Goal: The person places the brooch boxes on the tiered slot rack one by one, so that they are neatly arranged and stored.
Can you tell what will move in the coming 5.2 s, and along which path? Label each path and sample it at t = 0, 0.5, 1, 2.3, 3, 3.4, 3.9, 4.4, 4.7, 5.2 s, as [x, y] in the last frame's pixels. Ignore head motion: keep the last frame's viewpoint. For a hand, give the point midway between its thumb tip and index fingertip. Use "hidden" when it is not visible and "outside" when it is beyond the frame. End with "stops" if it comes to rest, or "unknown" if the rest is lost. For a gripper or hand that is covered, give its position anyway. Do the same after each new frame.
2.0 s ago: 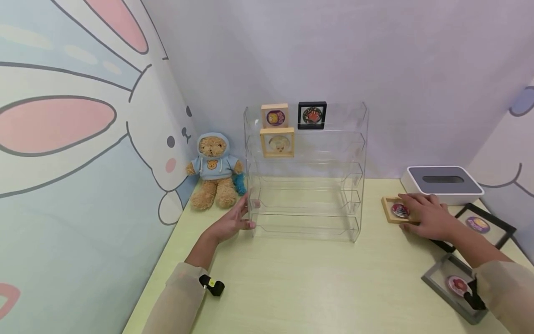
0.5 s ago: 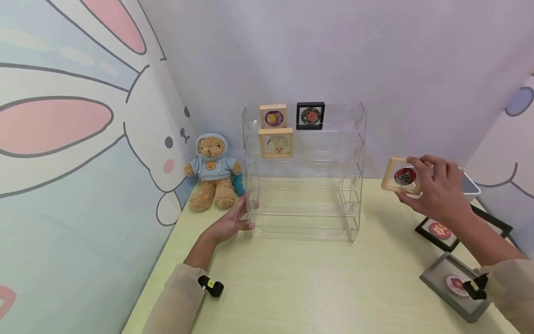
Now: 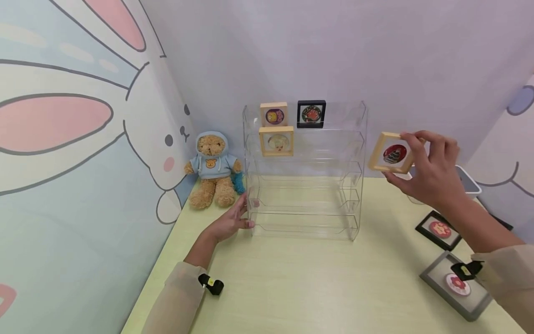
wooden box with Christmas tree brooch: [394, 153] [356, 141] [330, 135] [317, 132] [313, 139] stops
right hand: [400, 156] [361, 144] [332, 136] [321, 132] [322, 135] [321, 139] [331, 140] [371, 150] [397, 166] [427, 199]

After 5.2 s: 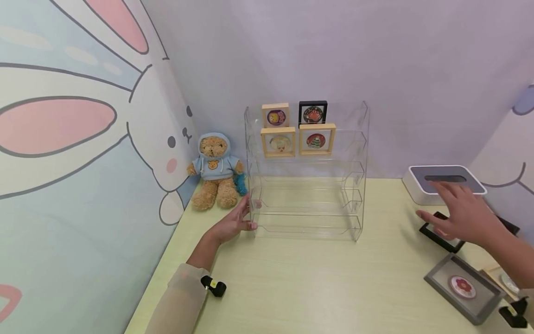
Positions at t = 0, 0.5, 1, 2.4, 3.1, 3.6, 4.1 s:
black box with red and gold brooch: [442, 233] [443, 231] [443, 231] [430, 204] [408, 176] [378, 168] [340, 165]
right hand: [432, 201] [448, 227] [452, 232] [435, 207] [415, 179] [383, 169] [341, 167]

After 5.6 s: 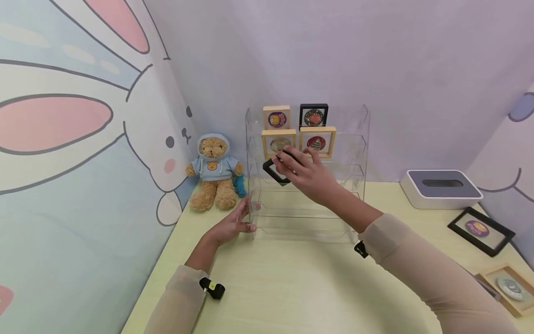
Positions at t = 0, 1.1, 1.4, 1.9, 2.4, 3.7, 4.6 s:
right hand: [284, 165] [284, 166] [286, 170] [285, 178] [286, 177] [286, 178] [330, 177]

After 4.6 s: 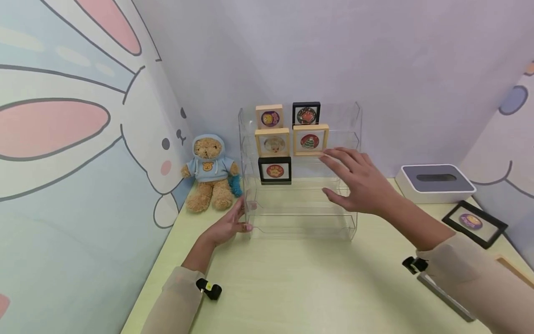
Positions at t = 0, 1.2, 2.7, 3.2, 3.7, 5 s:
wooden box with pale green brooch: [513, 271] [513, 271] hidden hidden [502, 263] [381, 177]
right hand: [323, 174] [441, 209] unknown

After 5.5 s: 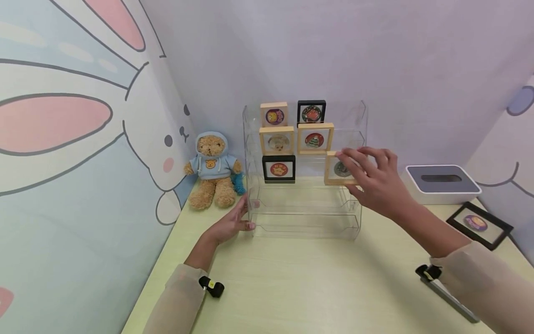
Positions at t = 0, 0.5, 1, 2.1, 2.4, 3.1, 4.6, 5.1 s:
wooden box with pale green brooch: [344, 168] [320, 159] [317, 164] [316, 168] stops
gray box with red flower brooch: [449, 297] [449, 297] [449, 297] [449, 297] [449, 297] [449, 297] [459, 283] [454, 275]
right hand: [347, 171] [325, 159] [322, 165] [328, 174] [347, 177] [405, 206] [451, 278] [449, 273]

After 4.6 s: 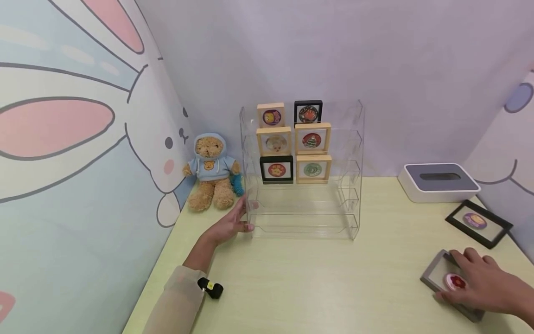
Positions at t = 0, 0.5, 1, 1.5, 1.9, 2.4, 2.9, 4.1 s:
gray box with red flower brooch: [456, 283] [451, 275] [429, 240] [402, 213] [371, 198] [327, 188] [293, 186] [274, 189]
right hand: [450, 277] [448, 272] [427, 240] [401, 211] [369, 196] [327, 191] [295, 188] [275, 187]

